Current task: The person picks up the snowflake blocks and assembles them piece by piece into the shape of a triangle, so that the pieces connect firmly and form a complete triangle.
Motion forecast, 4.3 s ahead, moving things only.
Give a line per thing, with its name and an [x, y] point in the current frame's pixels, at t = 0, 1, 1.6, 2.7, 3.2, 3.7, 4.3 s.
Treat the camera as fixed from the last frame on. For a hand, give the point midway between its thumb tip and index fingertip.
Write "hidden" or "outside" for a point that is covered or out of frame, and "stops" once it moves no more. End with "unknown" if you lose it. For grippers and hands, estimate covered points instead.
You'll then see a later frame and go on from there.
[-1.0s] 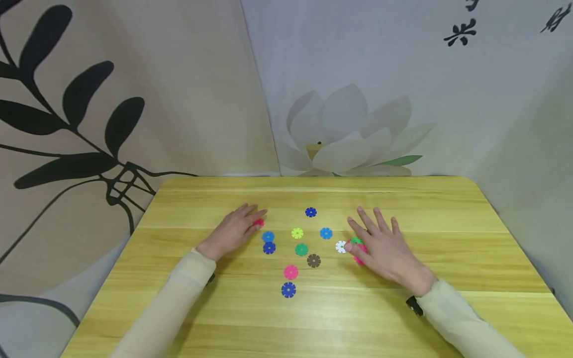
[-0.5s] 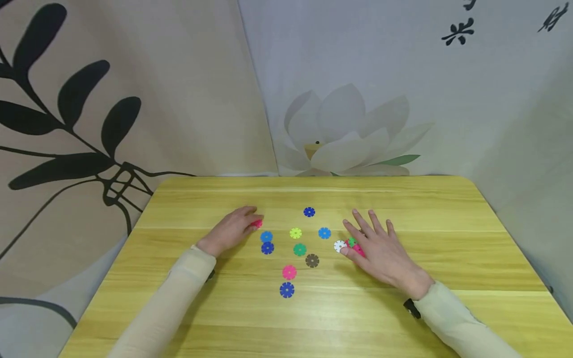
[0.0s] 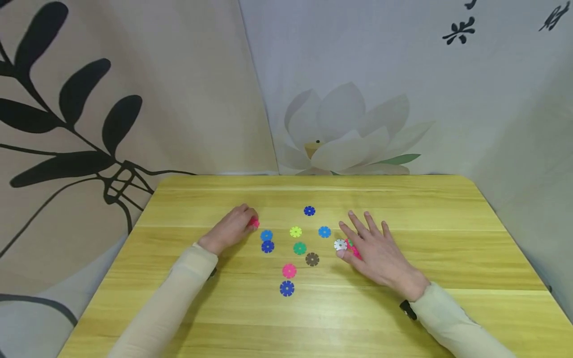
pink snowflake block: [254, 223] [261, 221] [272, 224] [296, 232] [301, 236] [303, 242] [306, 241]
left hand: [251, 225] [261, 222] [272, 226] [293, 233] [297, 237] [300, 243] [308, 241]
right hand: [335, 238] [319, 229] [317, 232] [316, 230] [311, 232] stops

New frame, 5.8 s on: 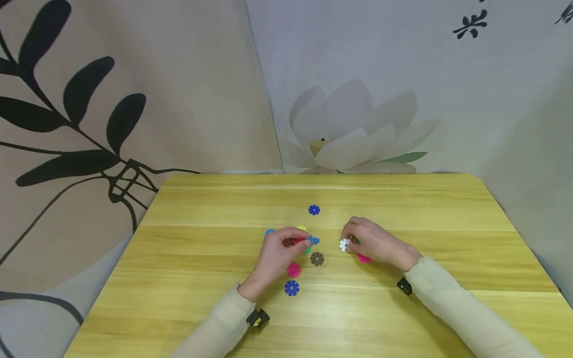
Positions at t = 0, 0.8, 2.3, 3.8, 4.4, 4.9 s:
white snowflake block: [345, 245] [337, 242] [327, 242] [321, 238] stops
pink snowflake block: hidden hidden hidden [365, 248] [366, 244] [354, 237]
right hand: [338, 246] [332, 241] [322, 240] [359, 244] [362, 245] [348, 241]

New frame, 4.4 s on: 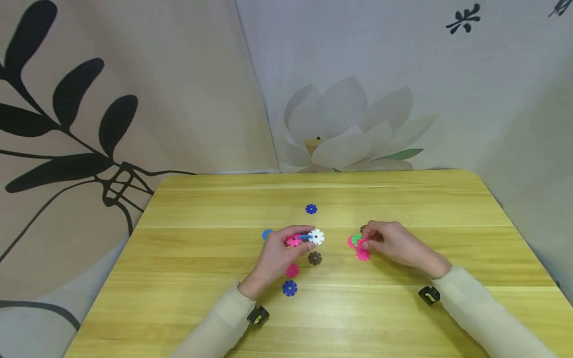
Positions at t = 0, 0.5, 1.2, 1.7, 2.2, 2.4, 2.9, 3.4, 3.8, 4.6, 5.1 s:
pink snowflake block: [363, 243] [350, 236] [337, 237] [333, 235] [328, 235] [327, 236] [328, 237] [327, 240] [322, 238] stops
right hand: [359, 244] [345, 240] [332, 240] [328, 240] [323, 240] [321, 239] [323, 240] [326, 240] [349, 236] [352, 242] [344, 239]

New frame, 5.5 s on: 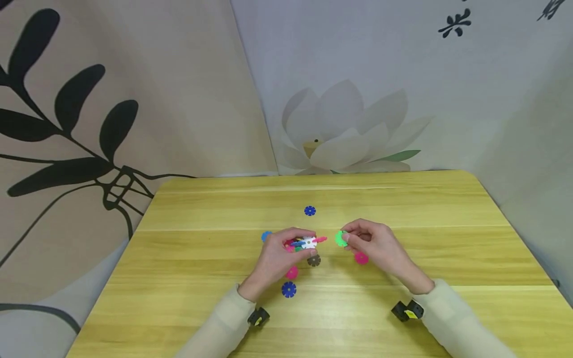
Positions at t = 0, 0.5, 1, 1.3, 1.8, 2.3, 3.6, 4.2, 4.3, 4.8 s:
pink snowflake block: [290, 248] [292, 248] [291, 248] [292, 248] [292, 249] [291, 239] [300, 211] stops
light blue snowflake block: [298, 244] [300, 245] [299, 245] [301, 245] [300, 248] [302, 243] [302, 223] stops
white snowflake block: [309, 243] [311, 244] [310, 246] [311, 247] [311, 250] [312, 243] [306, 232] stops
pink snowflake block: [321, 240] [322, 242] [321, 242] [322, 243] [322, 246] [323, 247] [309, 242] stops
bright green snowflake block: [341, 239] [336, 239] [335, 241] [335, 242] [332, 246] [332, 250] [312, 252] stops
right hand: [337, 237] [332, 238] [331, 240] [330, 241] [326, 244] [328, 248] [347, 232] [357, 231] [357, 233] [358, 236]

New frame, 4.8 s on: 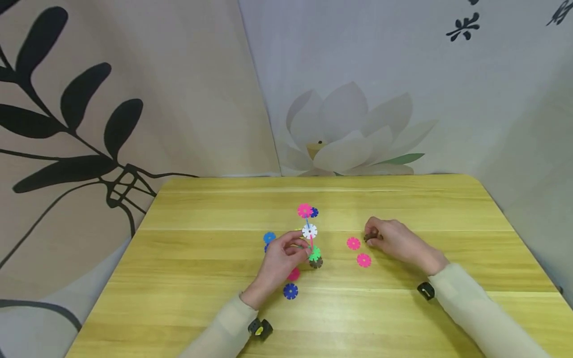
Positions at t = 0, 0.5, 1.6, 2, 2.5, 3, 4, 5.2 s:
brown snowflake block: [368, 237] [353, 241] [332, 249] [330, 250] [326, 250] [331, 247] [327, 250] [324, 246]
right hand: [362, 239] [347, 244] [328, 252] [326, 254] [323, 253] [326, 250] [348, 243] [347, 242]

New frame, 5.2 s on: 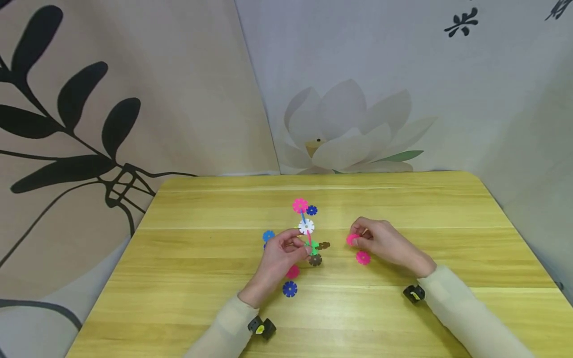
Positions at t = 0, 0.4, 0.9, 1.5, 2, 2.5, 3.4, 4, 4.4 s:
pink snowflake block: [310, 238] [310, 238] [311, 239] [310, 240] [310, 237] [309, 237] [306, 235] [299, 238] [298, 239]
bright green snowflake block: [312, 247] [313, 247] [313, 247] [314, 247] [313, 245] [312, 244] [307, 243] [300, 246] [297, 247]
brown snowflake block: [323, 245] [323, 245] [323, 246] [324, 246] [322, 244] [322, 244] [317, 243] [311, 245] [309, 247]
pink snowflake block: [352, 240] [348, 239] [341, 242] [336, 243] [335, 242] [332, 242] [328, 243] [322, 245] [318, 247]
right hand: [346, 240] [342, 240] [336, 242] [332, 245] [330, 242] [328, 243] [323, 243] [338, 237] [350, 251]

